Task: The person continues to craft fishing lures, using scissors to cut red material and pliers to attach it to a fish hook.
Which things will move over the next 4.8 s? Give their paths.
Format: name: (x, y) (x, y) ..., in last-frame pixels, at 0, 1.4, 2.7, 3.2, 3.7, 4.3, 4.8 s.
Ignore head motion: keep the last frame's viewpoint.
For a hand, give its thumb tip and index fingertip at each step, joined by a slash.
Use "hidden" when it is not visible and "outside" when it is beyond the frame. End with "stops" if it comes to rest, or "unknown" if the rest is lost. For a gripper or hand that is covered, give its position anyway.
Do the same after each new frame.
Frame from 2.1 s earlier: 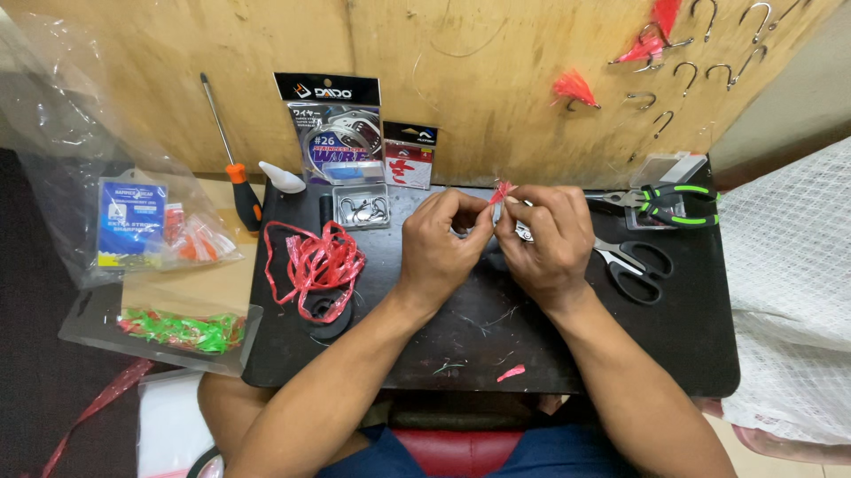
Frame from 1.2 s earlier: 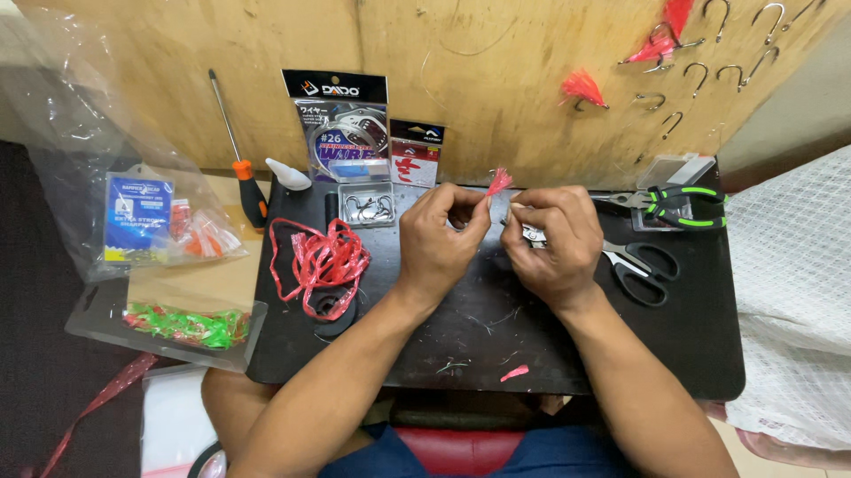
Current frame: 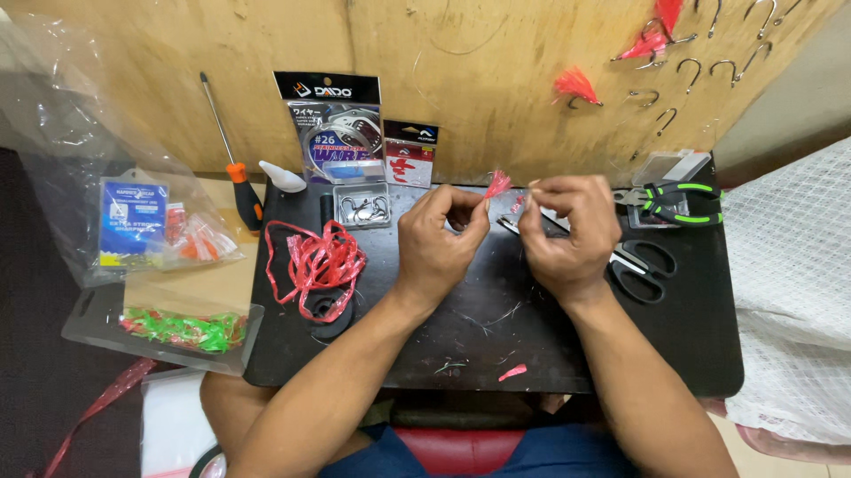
right hand: (529, 191)/(531, 199) (500, 203)/(503, 211) (498, 205)/(503, 207) (522, 197)/(524, 202) (504, 206)/(507, 212) (503, 202)/(504, 209) (527, 190)/(526, 197)

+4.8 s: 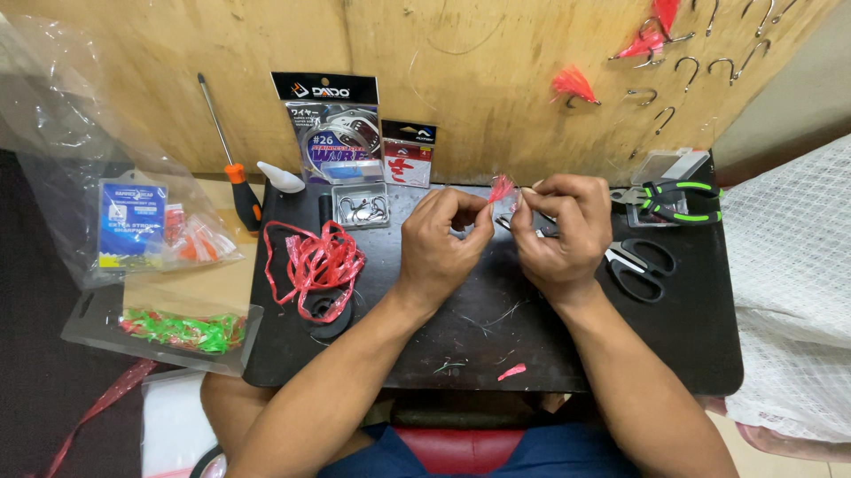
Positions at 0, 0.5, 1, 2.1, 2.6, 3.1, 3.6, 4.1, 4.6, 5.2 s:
fish hook with red tuft: (500, 189) (494, 177) (498, 180) (465, 158) (483, 169) (502, 197) (513, 196) (510, 202) stops
left hand: (491, 205)/(484, 209) (483, 192)/(479, 195) (487, 194)/(484, 198) (457, 174)/(453, 173) (471, 184)/(463, 181) (494, 201)/(493, 200) (496, 207)/(496, 201) (501, 210)/(497, 207) stops
right hand: (525, 189)/(524, 196) (505, 202)/(509, 209) (507, 200)/(509, 205) (503, 195)/(502, 190) (501, 195)/(506, 172) (512, 197)/(515, 191) (496, 212)/(495, 201) (521, 193)/(530, 194) (513, 203)/(532, 196) (510, 220)/(512, 185)

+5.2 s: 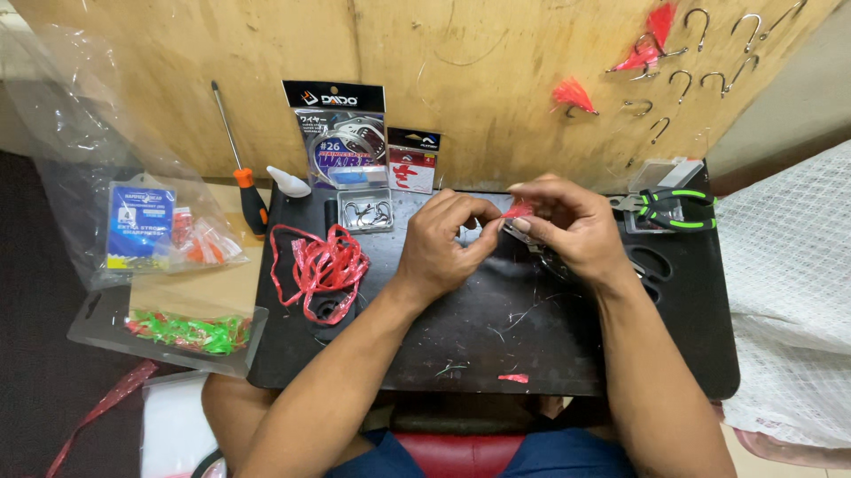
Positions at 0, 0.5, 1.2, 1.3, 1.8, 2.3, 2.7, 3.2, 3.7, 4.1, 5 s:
fish hook with red tuft: (517, 210) (518, 212) (487, 178) (480, 174) (447, 150) (433, 144) (469, 254) (471, 202) (439, 224) hidden hidden
thin clear fishing line: hidden hidden hidden hidden (558, 283) (556, 272) (560, 275) (574, 283) (563, 293) (502, 239) (509, 217)
left hand: (503, 218)/(498, 215) (503, 219)/(498, 216) (474, 194)/(473, 186) (466, 192)/(467, 185) (437, 167)/(436, 166) (425, 165)/(421, 161) (412, 182)/(409, 151) (366, 161)/(361, 131) (431, 210)/(437, 191) (499, 250)/(494, 223) (492, 221)/(493, 212)
right hand: (512, 226)/(515, 191) (533, 215)/(542, 203) (524, 202)/(520, 174) (485, 242)/(485, 193) (517, 213)/(506, 211) (529, 221)/(519, 199) (543, 213)/(537, 202) (532, 229)/(528, 213) (511, 242)/(510, 230) (501, 238)/(502, 231) (538, 205)/(525, 210)

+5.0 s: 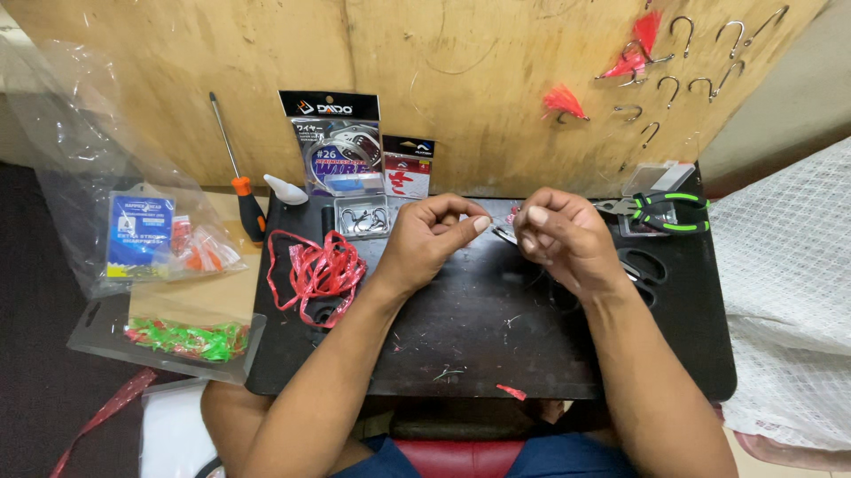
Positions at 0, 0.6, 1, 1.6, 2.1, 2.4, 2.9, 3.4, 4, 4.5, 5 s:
fish hook with red tuft: hidden (459, 239) (465, 240) (459, 237) (459, 243) (456, 244) (438, 234) hidden hidden hidden hidden
black-handled scissors: (636, 272) (636, 272) (636, 272) (636, 272) (606, 277) (611, 288) (559, 322) (518, 272) (527, 271) (586, 260) (604, 269)
thin clear fishing line: (503, 222) (485, 200) (480, 227) (481, 212) (482, 213) (479, 209) (459, 195) (460, 197) (464, 200) (455, 196) (459, 192)
left hand: (486, 226)/(487, 217) (472, 207)/(474, 203) (470, 207)/(473, 204) (468, 200)/(470, 199) (466, 208)/(473, 212) (463, 205)/(475, 206) (448, 187)/(450, 196) (455, 198)/(455, 204) (460, 205)/(459, 205) (451, 192)/(451, 200) (452, 191)/(454, 191)
right hand: (532, 210)/(518, 215) (520, 240)/(506, 192) (473, 251)/(479, 224) (577, 226)/(581, 218) (641, 297)/(651, 274) (650, 319)/(671, 295) (604, 334)/(616, 306) (568, 301)/(585, 279) (562, 305)/(579, 284) (606, 294)/(618, 275) (630, 297)/(650, 275)

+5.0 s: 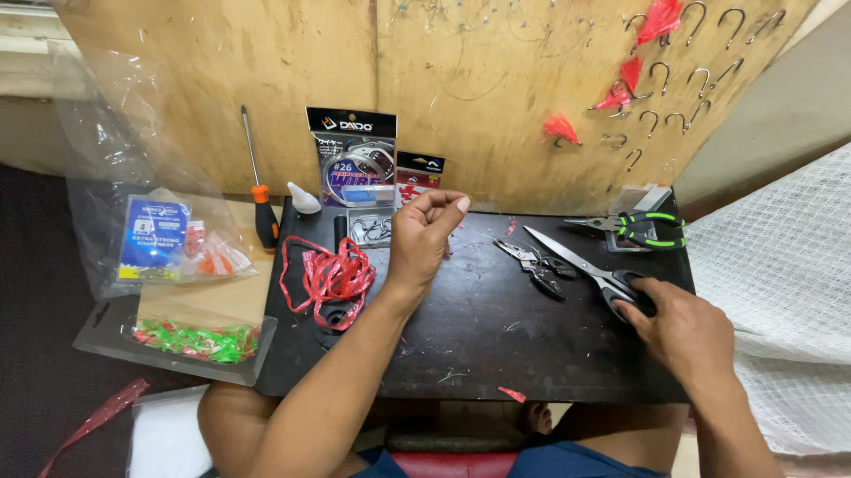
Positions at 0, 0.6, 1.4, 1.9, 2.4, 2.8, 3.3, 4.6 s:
fish hook with red tuft: hidden (455, 269) hidden hidden (470, 286) hidden hidden hidden
black-handled scissors: (598, 276) (596, 287) (605, 298) stops
thin clear fishing line: (471, 203) (497, 217) (513, 226) (530, 224) (527, 210) (536, 222) (480, 246) (474, 255)
left hand: (465, 201)/(465, 202) (489, 219)/(490, 219) (508, 244)/(508, 240) (508, 260)/(509, 254) (510, 260)/(509, 256) (509, 289)/(514, 284) (460, 267)/(461, 263) (449, 267)/(424, 292)
right hand: (619, 305)/(636, 286) (627, 315)/(645, 305) (513, 200)/(518, 217) (584, 168)/(573, 181) (573, 160)/(562, 171) (566, 164)/(557, 176) (538, 197)/(553, 176) (496, 264)/(523, 285)

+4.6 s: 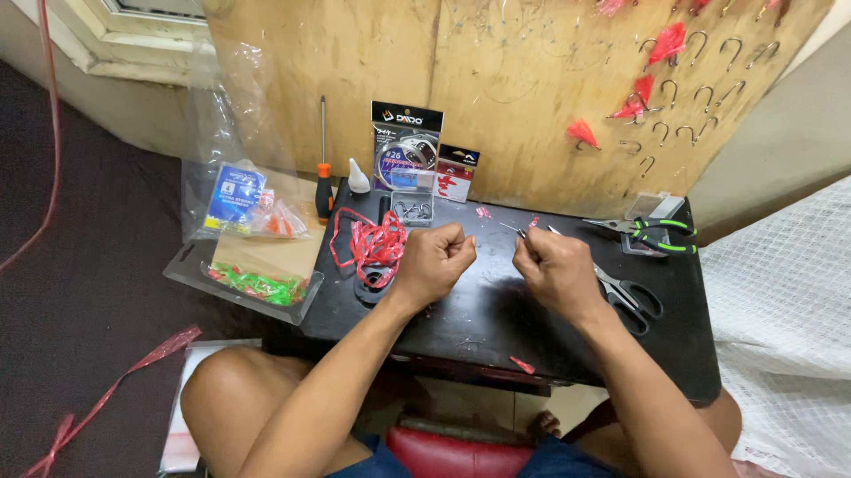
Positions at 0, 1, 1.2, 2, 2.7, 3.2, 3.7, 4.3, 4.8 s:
bundle of red plastic ribbon: (374, 246) (374, 246) (374, 246) (374, 246) (374, 246) (374, 246) (374, 246) (381, 241) (380, 218)
thin clear fishing line: (497, 232) (495, 247) (490, 244) (477, 240) (493, 245) (483, 239) hidden hidden hidden
left hand: (475, 240)/(451, 259) (474, 246)/(475, 243) (476, 245)/(476, 242) (487, 264)/(476, 261) (485, 267)/(482, 264) (484, 268)/(477, 240) (401, 217)/(404, 209) (384, 290)/(376, 281) (354, 216)/(355, 218)
right hand: (515, 244)/(538, 264) (507, 261)/(505, 260) (503, 251)/(503, 248) (472, 214)/(467, 217) (497, 207)/(491, 209) (494, 211)/(488, 214) (472, 234)/(466, 223) (467, 235)/(462, 227) (475, 227)/(468, 222)

